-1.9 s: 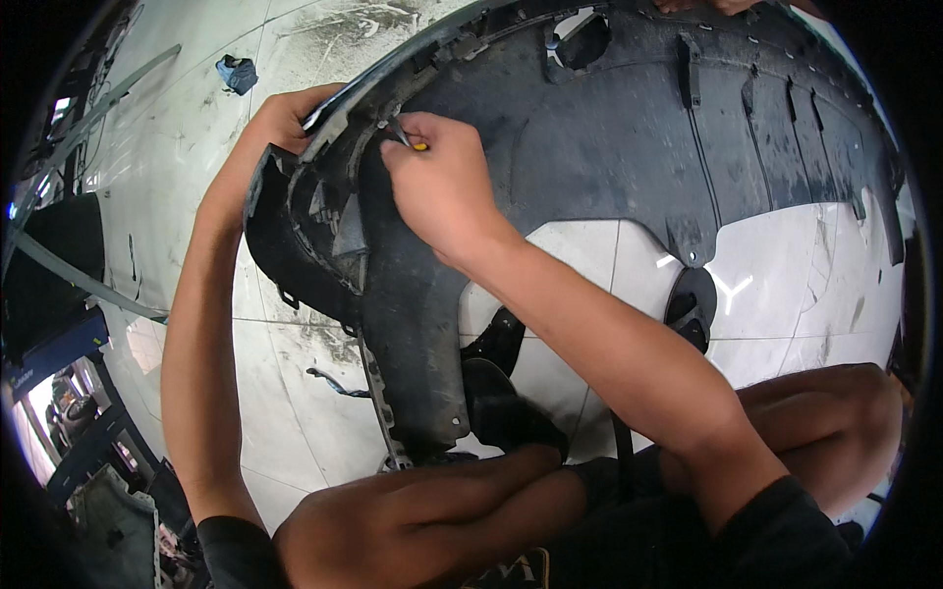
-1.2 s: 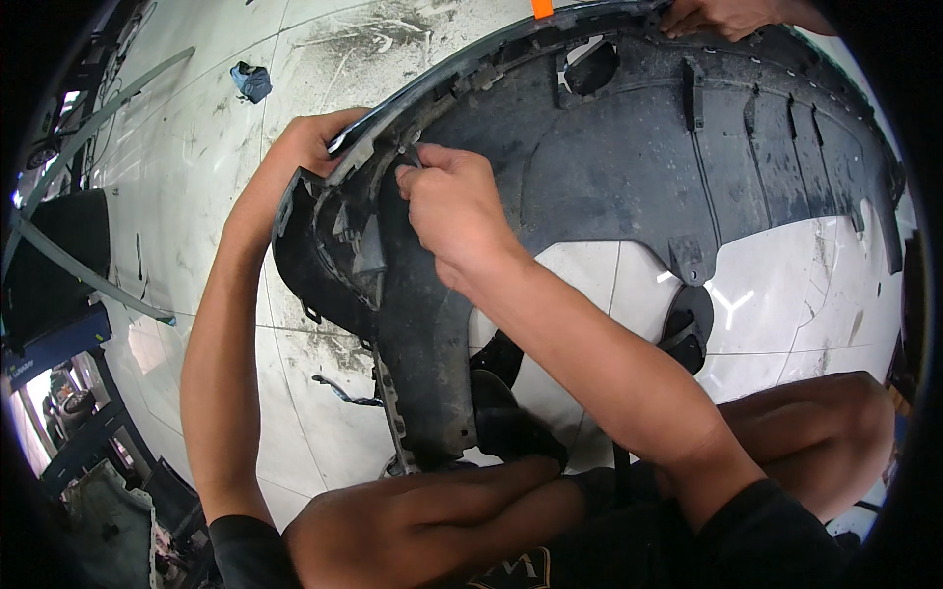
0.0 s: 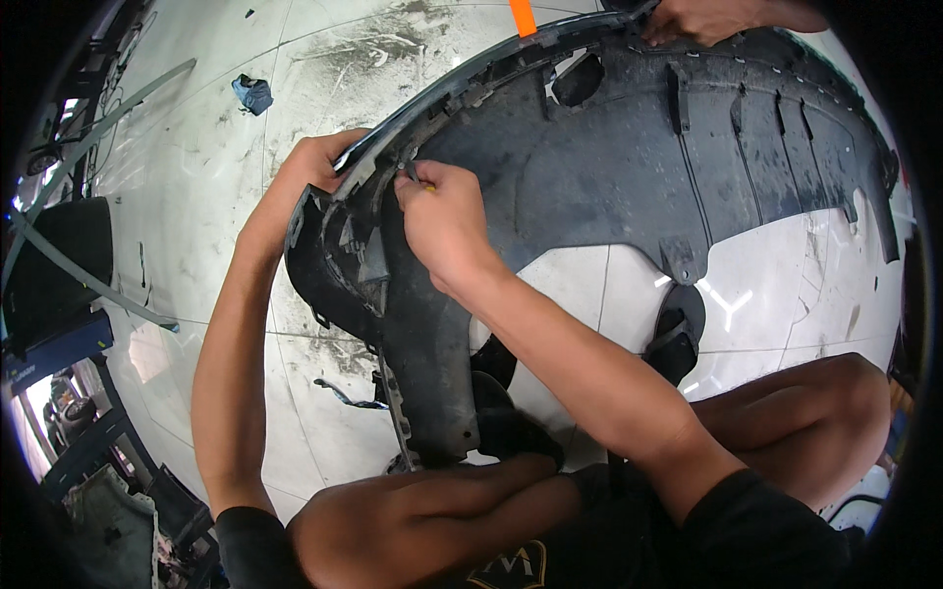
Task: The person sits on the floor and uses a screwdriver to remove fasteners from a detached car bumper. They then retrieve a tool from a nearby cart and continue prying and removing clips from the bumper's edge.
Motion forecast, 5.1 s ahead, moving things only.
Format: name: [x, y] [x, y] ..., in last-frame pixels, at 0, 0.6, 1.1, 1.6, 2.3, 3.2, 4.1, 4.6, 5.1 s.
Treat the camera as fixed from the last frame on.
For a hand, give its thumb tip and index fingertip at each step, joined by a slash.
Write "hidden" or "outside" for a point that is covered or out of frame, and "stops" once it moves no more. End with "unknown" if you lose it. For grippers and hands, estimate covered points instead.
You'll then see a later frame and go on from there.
yellow-handled screwdriver: [417, 178] [426, 187] [419, 183] [418, 180] [463, 197] [525, 96] hidden hidden hidden
orange plastic pry tool: [523, 16] [523, 16] [523, 16] [523, 16] [523, 16] [523, 16] [435, 171] [227, 353] [739, 298]
black plastic bumper panel: [641, 162] [641, 165] [644, 167] [640, 163] [690, 161] [724, 133] [746, 135] [781, 141] [813, 128]
blue-grey bumper trim strip: [464, 63] [471, 63] [478, 60] [467, 58] [557, 21] [576, 10] [639, 20] stops
left hand: [371, 184]/[378, 144] [372, 179]/[376, 142] [363, 174]/[370, 143] [359, 150]/[361, 125] [365, 124]/[374, 85] [411, 84]/[407, 72] [429, 226]/[431, 210] [225, 393]/[221, 394] [800, 226]/[787, 206]
right hand: [397, 175]/[389, 183] [403, 181]/[401, 176] [404, 180]/[401, 182] [404, 183]/[408, 166] [450, 200]/[451, 187] [536, 114]/[530, 87] [529, 131]/[514, 105] [593, 123]/[570, 82] [807, 226]/[796, 212]

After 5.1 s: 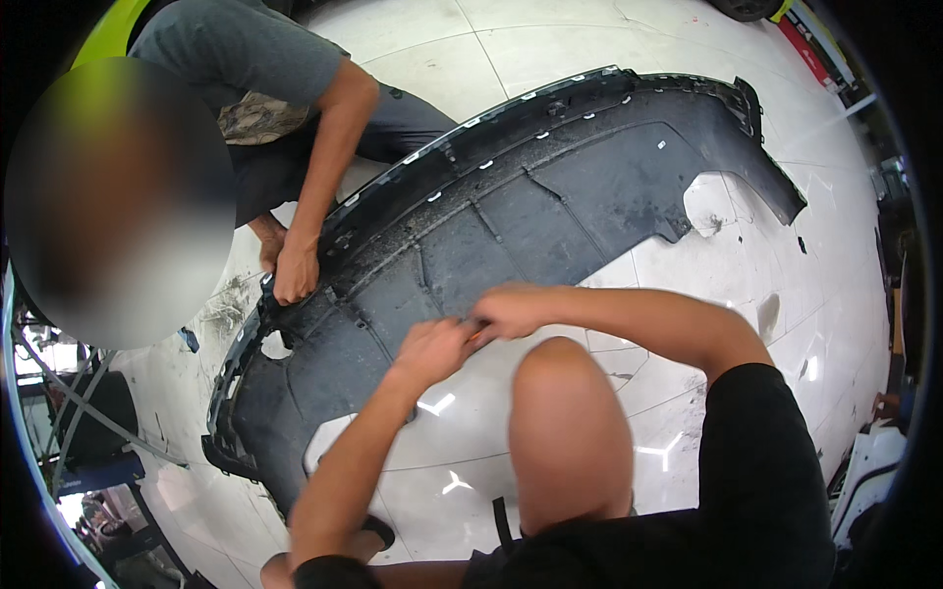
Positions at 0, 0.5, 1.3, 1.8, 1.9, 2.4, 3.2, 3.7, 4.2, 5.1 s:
yellow-handled screwdriver: hidden [644, 277] [500, 246] [477, 229] [470, 226] [452, 219] [449, 219] [442, 207] [439, 202] [492, 197]
orange plastic pry tool: [403, 436] [668, 324] hidden hidden hidden hidden hidden hidden hidden hidden
blue-grey bumper trim strip: [368, 184] [399, 161] [407, 160] [408, 158] [408, 158] [408, 158] [408, 158] [408, 158] [408, 158] [425, 146]
left hand: [477, 350]/[467, 335] [368, 189]/[365, 184] [398, 174]/[385, 183] [389, 174]/[377, 186] [413, 211]/[416, 222] [413, 204]/[421, 212] [421, 202]/[429, 208] [390, 162]/[380, 169] [419, 181]/[378, 193] [419, 172]/[397, 195]
right hand: [479, 349]/[484, 332] [645, 292]/[645, 284] [494, 250]/[493, 252] [469, 217]/[461, 228] [461, 211]/[454, 223] [443, 203]/[438, 218] [442, 208]/[439, 222] [441, 207]/[441, 220] [438, 203]/[437, 217] [491, 187]/[479, 196]

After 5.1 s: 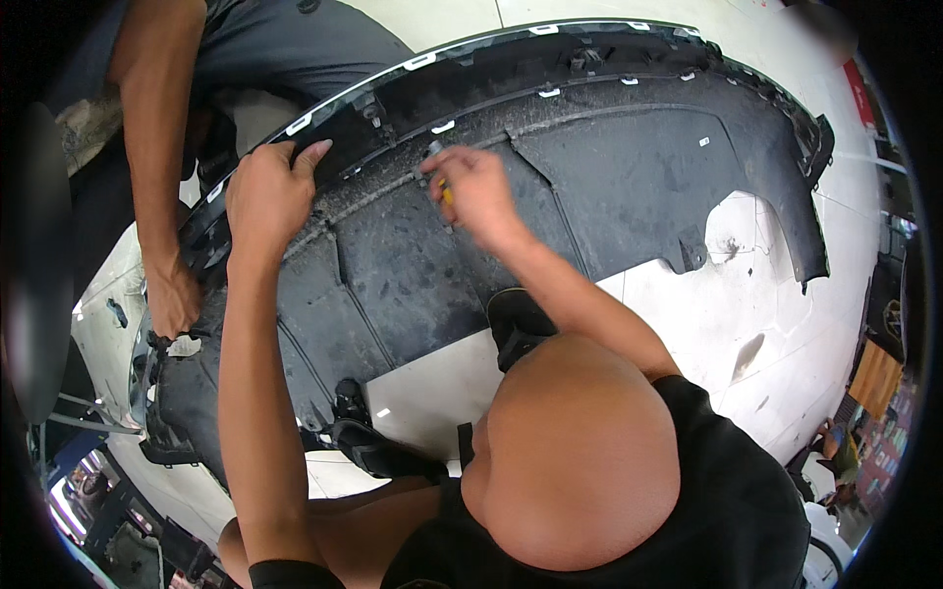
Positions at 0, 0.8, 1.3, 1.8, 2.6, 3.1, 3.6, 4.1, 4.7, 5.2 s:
yellow-handled screwdriver: [442, 178] [470, 166] [469, 140] [468, 144] [441, 111] [443, 186] [481, 231] stops
blue-grey bumper trim strip: [332, 105] [316, 110] [316, 108] [327, 108] [318, 112] [310, 118] [246, 168] [222, 187] [237, 157] [336, 109]
left hand: [324, 144]/[293, 179] [319, 149]/[296, 174] [314, 152]/[293, 167] [323, 158]/[296, 180] [346, 143]/[309, 166] [341, 149]/[312, 160] [347, 150]/[323, 151] [363, 129]/[344, 128] [363, 130]/[342, 138] [320, 160]/[289, 175]
right hand: [443, 161]/[423, 171] [452, 133]/[437, 148] [440, 132]/[442, 145] [458, 119]/[456, 133] [422, 118]/[428, 104] [456, 198]/[443, 171] [515, 303]/[505, 288] [438, 237]/[420, 211] [426, 276]/[442, 257] [529, 318]/[531, 316]

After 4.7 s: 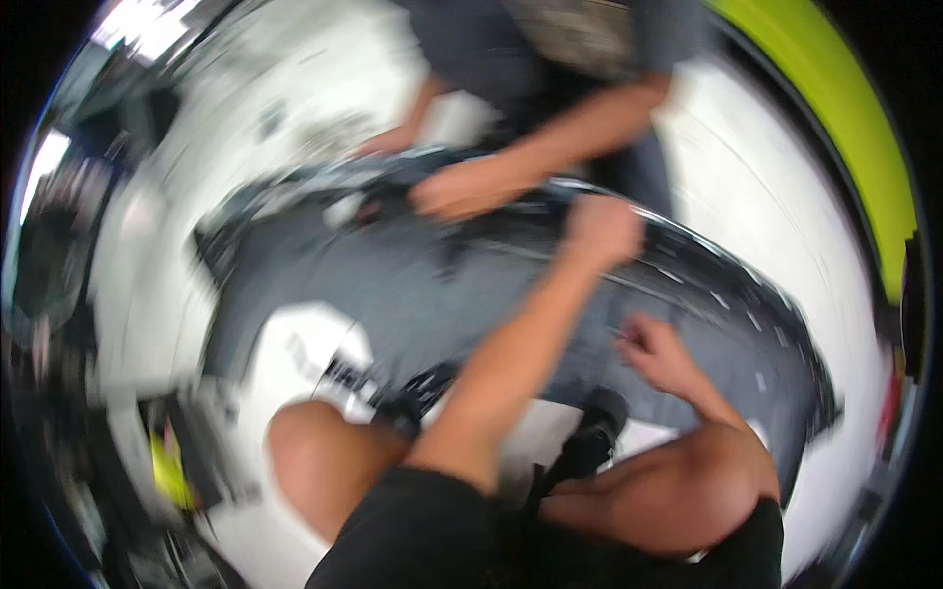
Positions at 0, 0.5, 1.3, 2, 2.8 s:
yellow-handled screwdriver: [615, 348] [615, 348] [620, 298] [622, 235] [566, 213]
black plastic bumper panel: [501, 302] [501, 302] [501, 302] [501, 302] [528, 322]
blue-grey bumper trim strip: [538, 177] [608, 214] [596, 211] [571, 204] [518, 189]
left hand: [622, 243]/[603, 234] [587, 234]/[555, 221] [595, 248]/[583, 227] [589, 243]/[579, 232] [521, 236]/[526, 219]
right hand: [606, 347]/[618, 344] [607, 419]/[605, 420] [616, 324]/[615, 315] [643, 237]/[645, 240] [582, 202]/[581, 193]

